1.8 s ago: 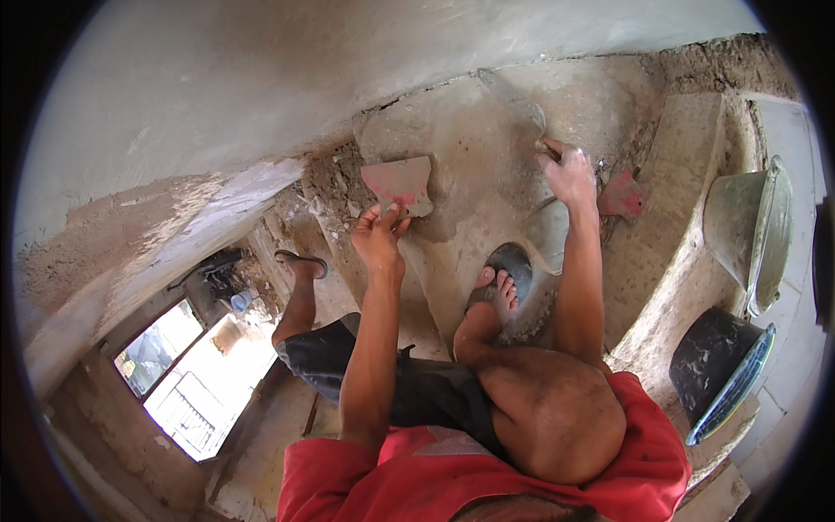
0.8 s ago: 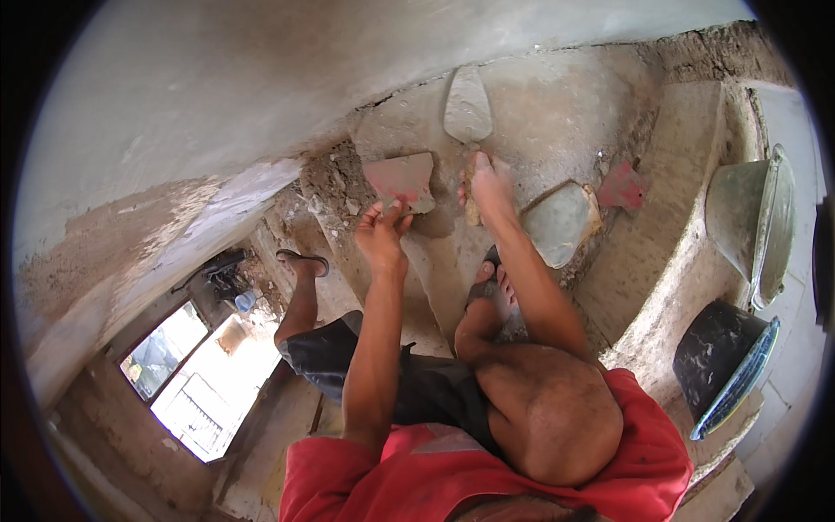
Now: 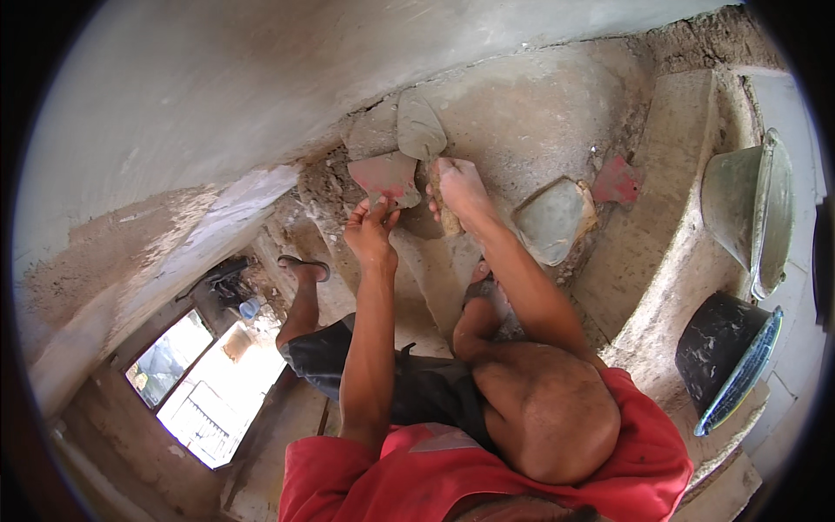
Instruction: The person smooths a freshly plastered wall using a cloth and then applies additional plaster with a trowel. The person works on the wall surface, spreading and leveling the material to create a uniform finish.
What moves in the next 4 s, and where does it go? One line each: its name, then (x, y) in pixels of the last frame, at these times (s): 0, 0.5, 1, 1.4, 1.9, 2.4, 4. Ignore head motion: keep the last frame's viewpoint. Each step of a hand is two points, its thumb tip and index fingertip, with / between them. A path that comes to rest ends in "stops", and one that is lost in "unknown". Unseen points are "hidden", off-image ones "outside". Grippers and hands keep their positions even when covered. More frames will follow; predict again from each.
metal trowel with wooden handle: (423, 137) (430, 138) (421, 146) (469, 123) (497, 122) (510, 121) (488, 108)
red plastic scraper coated in plaster: (386, 179) (386, 181) (394, 193) (421, 181) stops
left hand: (382, 199)/(375, 197) (384, 200)/(378, 198) (394, 209)/(385, 211) (390, 201)/(380, 202) (354, 181)/(350, 174) (341, 171)/(338, 170) (432, 210)/(396, 198)
right hand: (446, 158)/(434, 171) (448, 163)/(440, 175) (453, 166)/(447, 178) (495, 159)/(487, 161) (519, 166)/(514, 166) (532, 166)/(523, 166) (494, 159)/(508, 147)

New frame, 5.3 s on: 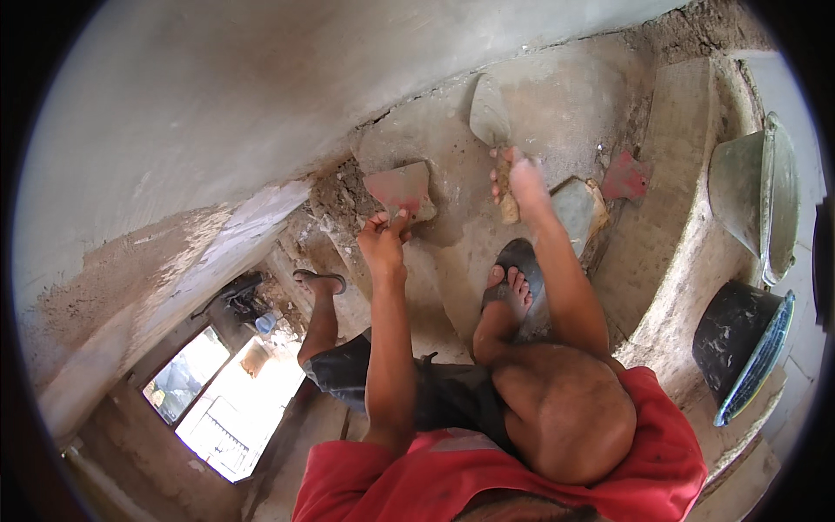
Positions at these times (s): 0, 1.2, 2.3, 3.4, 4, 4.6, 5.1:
metal trowel with wooden handle: (492, 124) (449, 137) (446, 152) (450, 155) (473, 117) (437, 143) (445, 138)
red plastic scraper coated in plaster: (401, 191) (401, 188) (384, 194) (382, 194) (391, 190) stops
left hand: (404, 210)/(390, 213) (405, 208)/(390, 211) (388, 215)/(376, 218) (388, 214)/(377, 217) (397, 210)/(386, 214) stops
right hand: (506, 151)/(489, 157) (477, 159)/(457, 169) (478, 176)/(469, 185) (486, 175)/(494, 162) (499, 147)/(510, 137) (460, 164)/(454, 177) (454, 170)/(456, 179)

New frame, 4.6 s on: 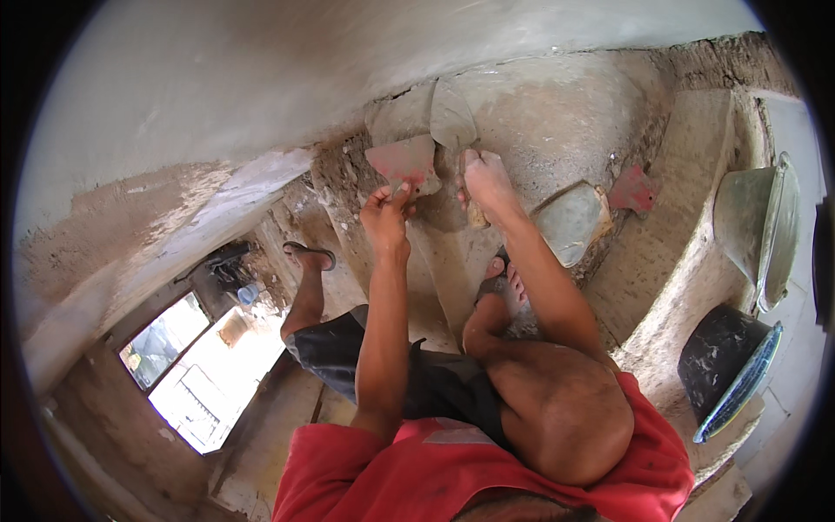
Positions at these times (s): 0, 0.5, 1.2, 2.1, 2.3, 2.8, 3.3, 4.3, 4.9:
metal trowel with wooden handle: (454, 128) (462, 124) (536, 104) (453, 128) (453, 121) (479, 106) (469, 121) (498, 96) (525, 98)
red plastic scraper coated in plaster: (404, 163) (402, 162) (390, 165) (400, 167) (405, 168) (424, 172) (436, 176) (442, 180) (442, 179)
left hand: (406, 185)/(392, 187) (403, 185)/(391, 186) (393, 188)/(383, 189) (401, 188)/(392, 191) (407, 189)/(397, 192) (426, 191)/(414, 193) (434, 195)/(421, 196) stops
right hand: (475, 152)/(466, 164) (467, 156)/(466, 167) (546, 137)/(552, 141) (466, 155)/(468, 162) (490, 163)/(497, 142) (513, 157)/(513, 133) (516, 159)/(513, 136) (532, 141)/(527, 121) (554, 138)/(553, 118)

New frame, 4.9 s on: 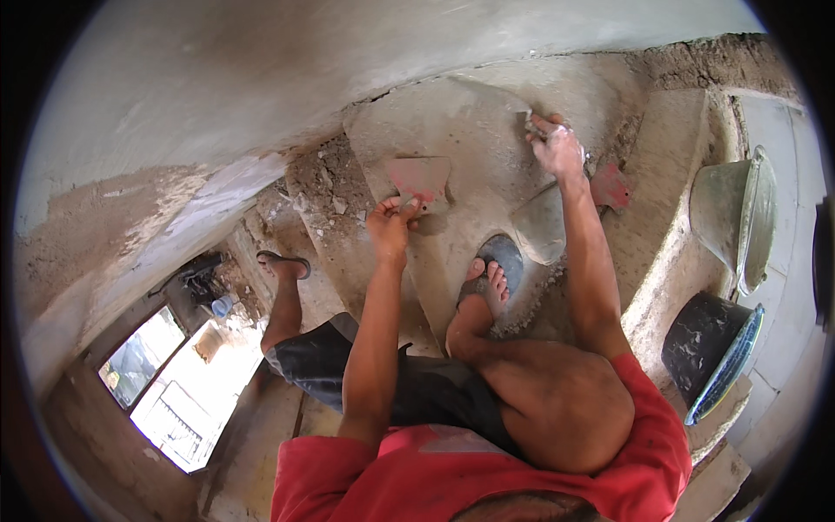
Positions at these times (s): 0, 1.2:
metal trowel with wooden handle: (502, 100) (533, 94)
red plastic scraper coated in plaster: (420, 181) (438, 138)
left hand: (417, 199)/(403, 200) (431, 151)/(418, 152)
right hand: (531, 139)/(529, 120) (560, 138)/(565, 121)

